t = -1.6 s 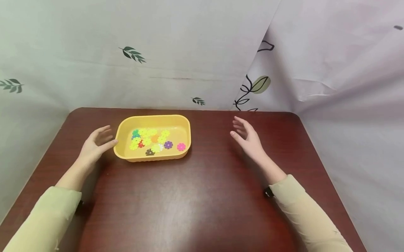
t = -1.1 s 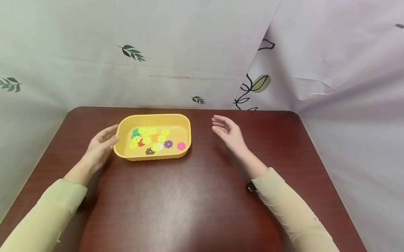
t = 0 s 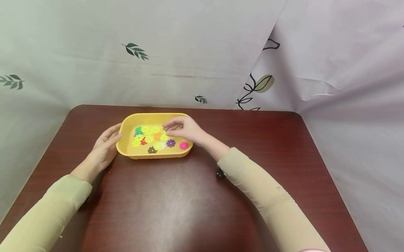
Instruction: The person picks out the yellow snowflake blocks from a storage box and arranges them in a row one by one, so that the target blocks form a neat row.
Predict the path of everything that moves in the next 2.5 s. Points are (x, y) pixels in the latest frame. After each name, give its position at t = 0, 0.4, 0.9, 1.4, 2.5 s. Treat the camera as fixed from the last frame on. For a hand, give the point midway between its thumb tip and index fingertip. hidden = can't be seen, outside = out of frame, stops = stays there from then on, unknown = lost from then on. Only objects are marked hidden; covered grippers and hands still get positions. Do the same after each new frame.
yellow snowflake block: (158, 146) (158, 146) (158, 146) (158, 146) (167, 131)
right hand: (160, 130) (150, 138) (151, 144) (152, 146) (160, 129)

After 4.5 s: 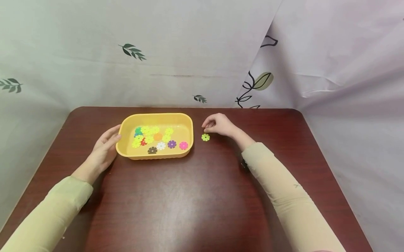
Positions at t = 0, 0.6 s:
right hand: (201, 130) (181, 116)

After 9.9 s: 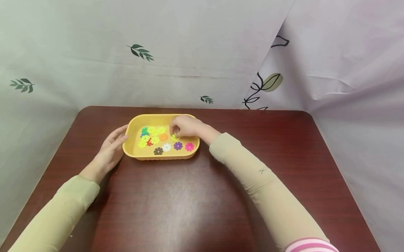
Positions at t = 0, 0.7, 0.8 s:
yellow snowflake block: (175, 137) (184, 124) (190, 123)
right hand: (170, 135) (180, 121) (186, 120)

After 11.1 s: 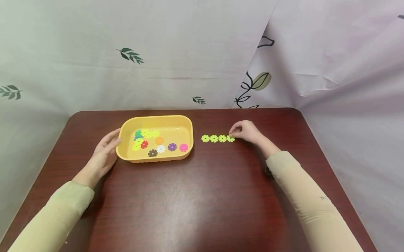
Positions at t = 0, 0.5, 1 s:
right hand: (228, 136) (228, 132) (215, 123)

